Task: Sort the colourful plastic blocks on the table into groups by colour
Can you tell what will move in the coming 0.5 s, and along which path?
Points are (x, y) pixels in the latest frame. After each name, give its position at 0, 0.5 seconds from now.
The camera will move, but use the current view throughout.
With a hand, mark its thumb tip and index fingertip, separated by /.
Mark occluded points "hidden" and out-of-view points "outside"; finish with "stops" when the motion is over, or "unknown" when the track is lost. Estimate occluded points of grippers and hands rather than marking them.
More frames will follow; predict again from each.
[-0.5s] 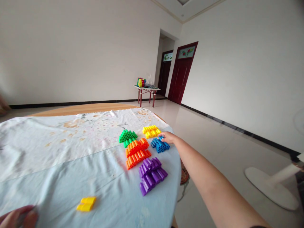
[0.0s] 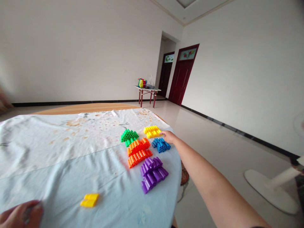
right hand: (163, 137)/(158, 135) (120, 170)/(114, 169)

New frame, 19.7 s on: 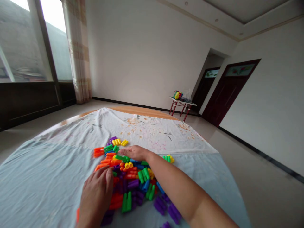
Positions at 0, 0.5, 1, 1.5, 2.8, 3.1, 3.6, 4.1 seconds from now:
pile of colourful plastic blocks: (129, 179) (139, 180) (125, 183) (122, 182) (118, 184) (121, 182) (125, 177) (129, 177)
left hand: (112, 173)/(115, 170) (101, 171)/(105, 166) (89, 168)/(94, 167) (80, 178)/(89, 175) (80, 182)/(89, 177) (105, 177)/(95, 168) (117, 166)/(107, 155) unknown
right hand: (120, 153)/(118, 154) (176, 170)/(175, 165) (130, 174)/(137, 155) (159, 161)/(161, 157) (132, 190)/(137, 163) (154, 187)/(151, 174) (153, 188)/(148, 178) (153, 186)/(148, 178)

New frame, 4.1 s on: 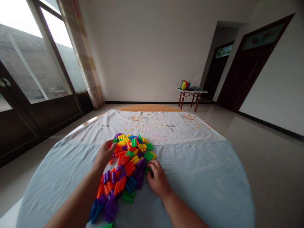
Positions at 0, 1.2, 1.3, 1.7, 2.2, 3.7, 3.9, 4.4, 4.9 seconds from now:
pile of colourful plastic blocks: (125, 166) (128, 164) (127, 166) (125, 161) (123, 161) (117, 164) stops
right hand: (150, 173)/(145, 167) (149, 174)/(147, 162) (147, 176)/(146, 163) (149, 164)/(147, 155) (134, 143)/(137, 138) (168, 171)/(168, 162) (170, 167)/(169, 160) (174, 167)/(169, 167) (175, 164)/(172, 163)

